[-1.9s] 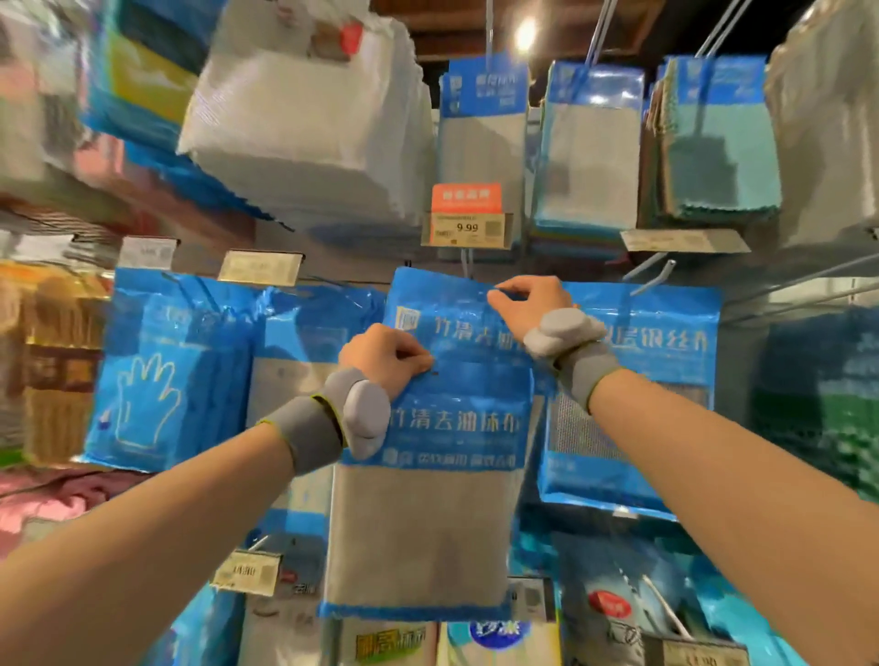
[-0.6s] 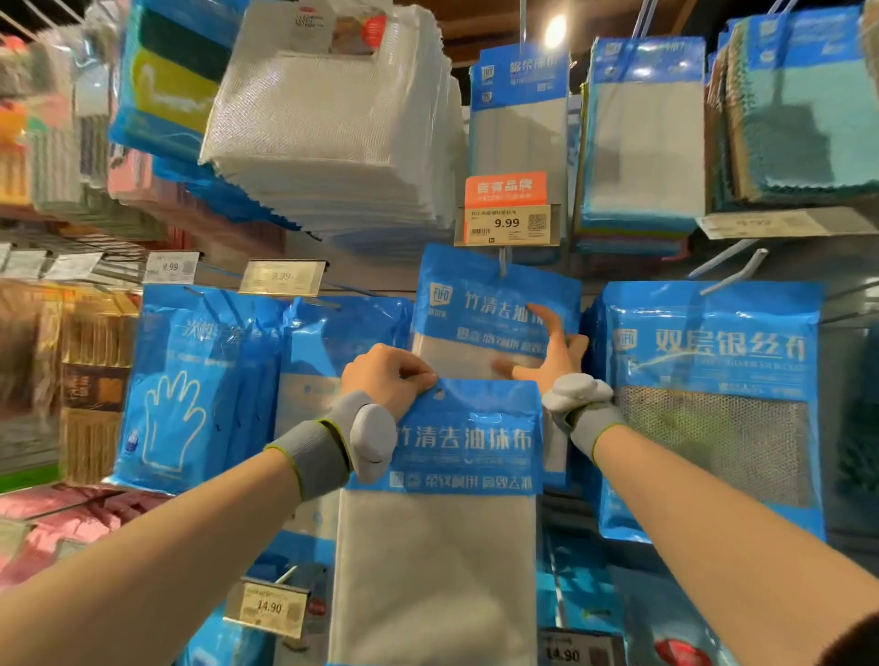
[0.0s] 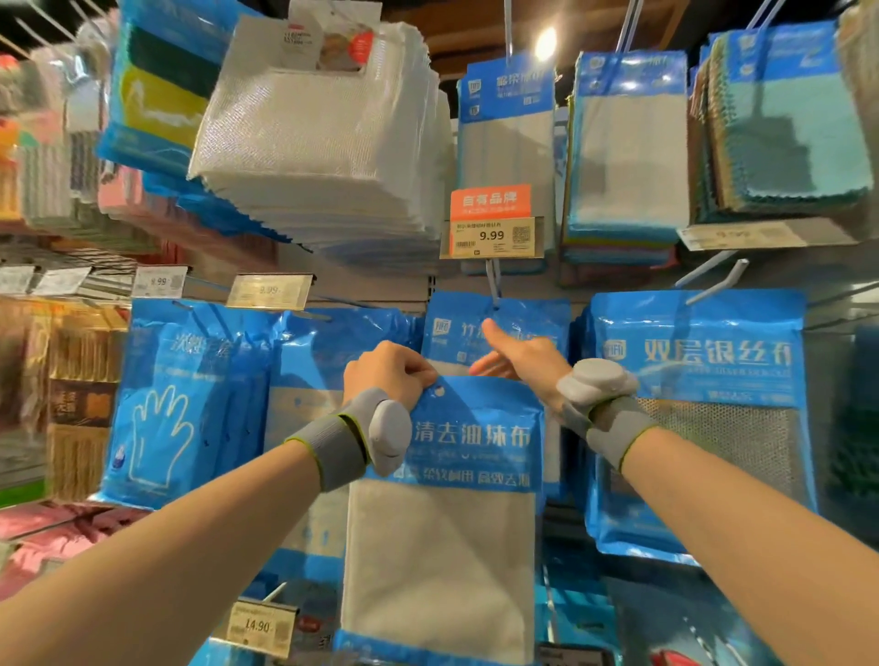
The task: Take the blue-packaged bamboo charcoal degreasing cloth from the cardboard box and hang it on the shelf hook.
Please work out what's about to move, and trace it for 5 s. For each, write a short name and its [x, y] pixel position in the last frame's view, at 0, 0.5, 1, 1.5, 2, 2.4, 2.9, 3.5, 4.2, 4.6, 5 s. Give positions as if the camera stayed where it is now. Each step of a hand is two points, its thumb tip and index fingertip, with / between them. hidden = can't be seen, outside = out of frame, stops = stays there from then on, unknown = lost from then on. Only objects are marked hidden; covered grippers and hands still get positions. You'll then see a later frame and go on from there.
blue-packaged degreasing cloth: [444, 522] [474, 402] [479, 408] [499, 402] [486, 386] [502, 411] stops
left hand: [435, 367]/[435, 375] [433, 306]/[381, 269] [429, 352]/[414, 298] [437, 385]/[421, 333] [449, 432]/[447, 416] [556, 596]/[569, 597] outside outside outside outside outside
right hand: [480, 326]/[472, 366] [506, 269]/[511, 267] [519, 270]/[538, 268] [514, 391]/[517, 341] [511, 412]/[524, 379] [648, 566]/[627, 540] outside unknown

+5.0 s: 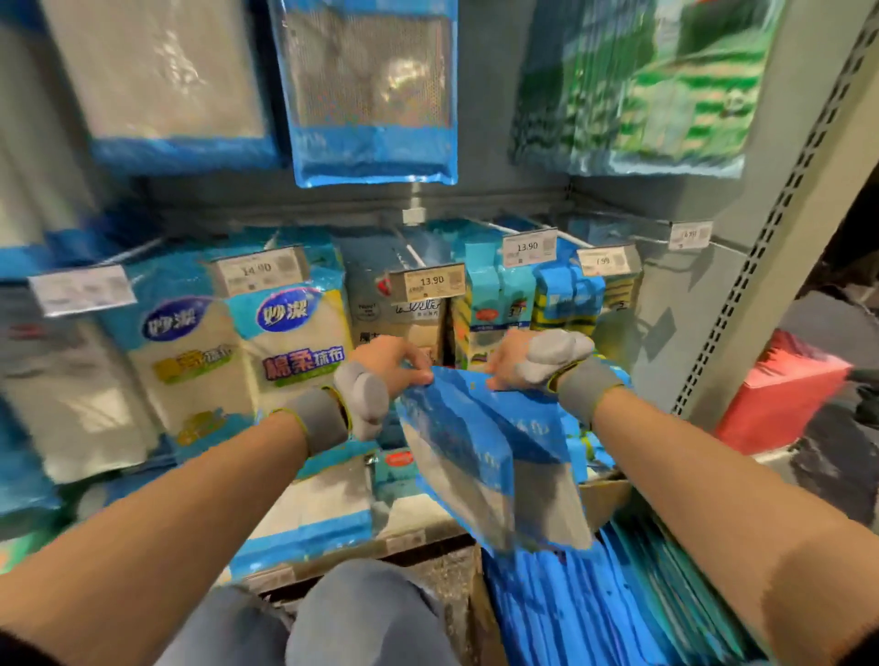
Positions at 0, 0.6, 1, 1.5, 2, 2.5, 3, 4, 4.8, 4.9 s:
blue-packaged degreasing cloth: [533, 460] [250, 204] [135, 50] outside outside outside hidden hidden hidden hidden
blue-packaged degreasing cloth: [460, 467] [226, 306] [137, 189] [75, 141] [65, 157] [74, 153] [98, 60] outside [139, 1] [139, 1]
left hand: [433, 379]/[431, 378] [162, 141]/[155, 139] outside outside outside outside outside outside [171, 151]/[173, 150] [243, 222]/[253, 218]
right hand: [488, 384]/[493, 373] [240, 88]/[237, 91] outside outside outside outside outside outside [245, 94]/[253, 88] [301, 163]/[300, 143]

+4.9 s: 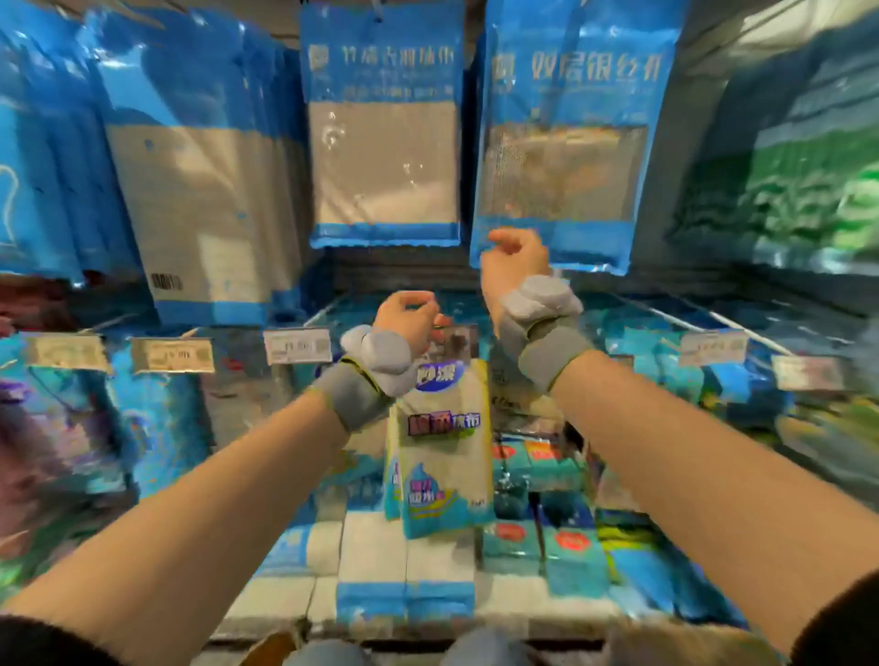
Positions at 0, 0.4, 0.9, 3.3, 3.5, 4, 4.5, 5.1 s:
blue-packaged degreasing cloth: hidden hidden hidden [635, 529] [536, 394] [393, 209] [345, 72] [373, 111]
blue-packaged degreasing cloth: hidden hidden hidden [512, 496] [471, 453] [365, 315] [339, 250] [318, 240]
left hand: [431, 301]/[436, 296] [568, 512]/[579, 524] outside [529, 415]/[525, 398] [469, 355]/[462, 340] [353, 178]/[344, 187] [327, 94]/[320, 102] [306, 103]/[293, 111]
right hand: [492, 254]/[491, 234] [621, 501]/[609, 485] outside [622, 430]/[618, 429] [557, 319]/[548, 314] [408, 69]/[410, 90] outside outside

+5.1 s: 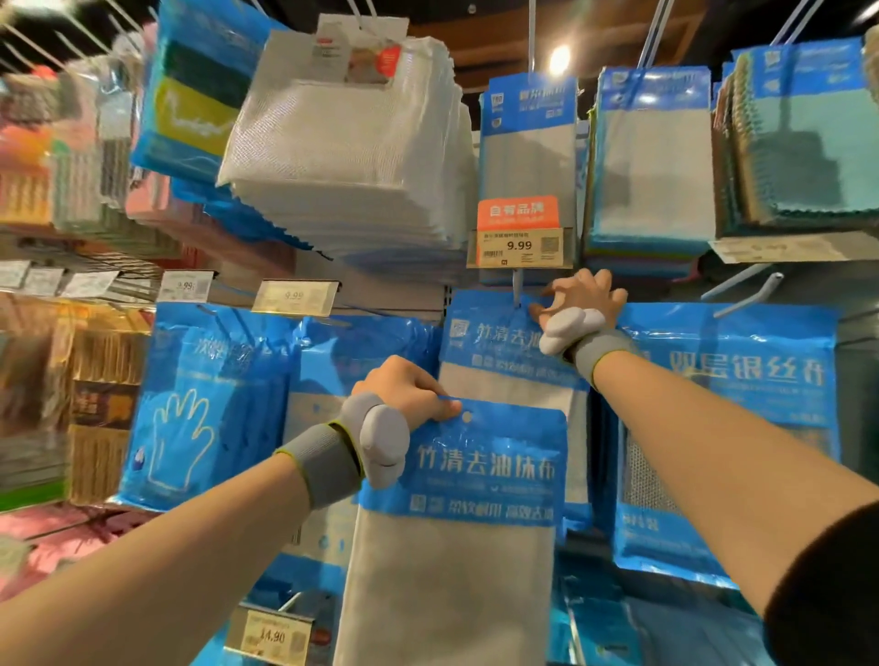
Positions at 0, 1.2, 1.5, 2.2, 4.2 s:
blue-packaged degreasing cloth: [457, 542] [495, 401] [502, 412] [523, 405] hidden
left hand: [463, 404]/[452, 413] [439, 353]/[415, 328] [429, 377]/[411, 356] [436, 427]/[444, 417] unknown
right hand: [541, 310]/[552, 303] [530, 266]/[541, 259] [530, 298]/[573, 267] [518, 414]/[498, 374] unknown

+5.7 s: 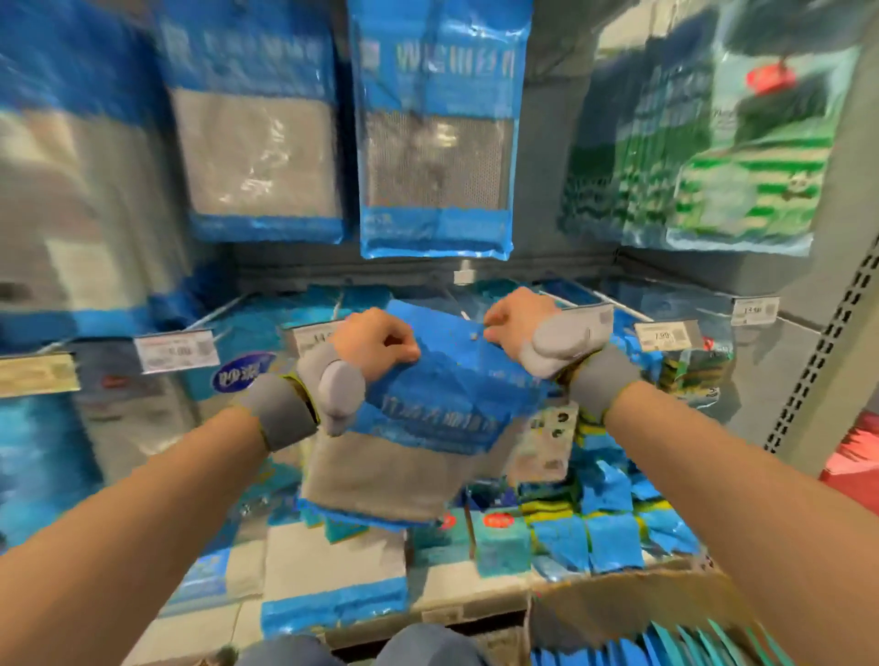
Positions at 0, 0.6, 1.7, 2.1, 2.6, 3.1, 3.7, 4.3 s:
blue-packaged degreasing cloth: [474, 391] [280, 206] [207, 72] [265, 115] [297, 123] hidden hidden hidden
blue-packaged degreasing cloth: [405, 439] [223, 310] [127, 212] [139, 209] [160, 132] [186, 45] [194, 69] [226, 106]
left hand: [412, 347]/[407, 355] [217, 164]/[224, 176] [113, 62]/[116, 72] [124, 83]/[131, 95] outside outside [140, 61]/[100, 20] [142, 123]/[136, 117]
right hand: [484, 328]/[476, 325] [252, 77]/[256, 82] [214, 27]/outside [266, 92]/[243, 63] outside outside [218, 56]/outside [251, 124]/[232, 80]

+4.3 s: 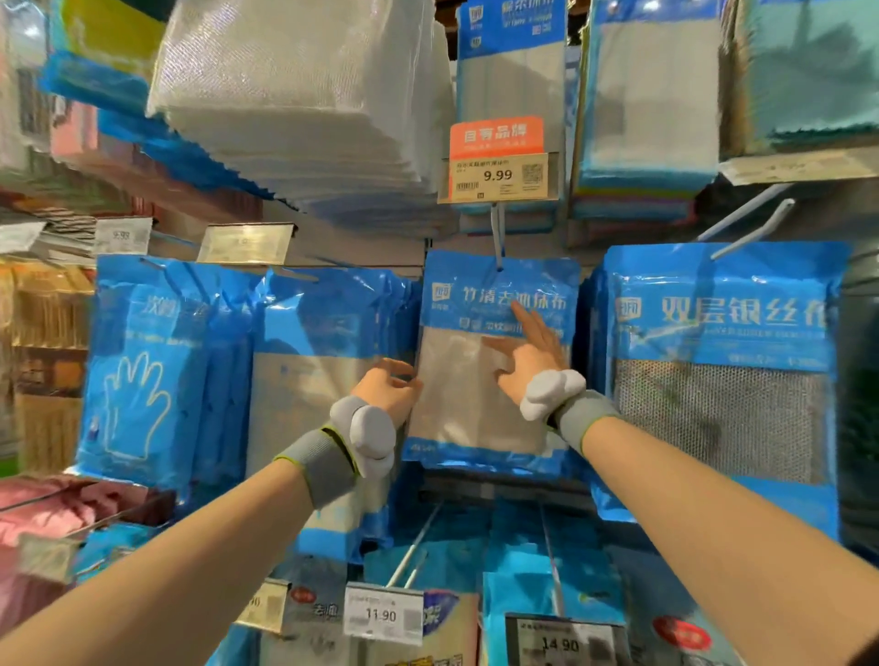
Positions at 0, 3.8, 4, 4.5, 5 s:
blue-packaged degreasing cloth: hidden outside outside [594, 641] [486, 384]
blue-packaged degreasing cloth: hidden outside outside outside [440, 544]
left hand: [417, 376]/[409, 366] outside outside [498, 539]/[513, 518] [422, 387]/[428, 373]
right hand: [498, 367]/[487, 329] outside outside [574, 479]/[570, 476] [504, 257]/[496, 260]

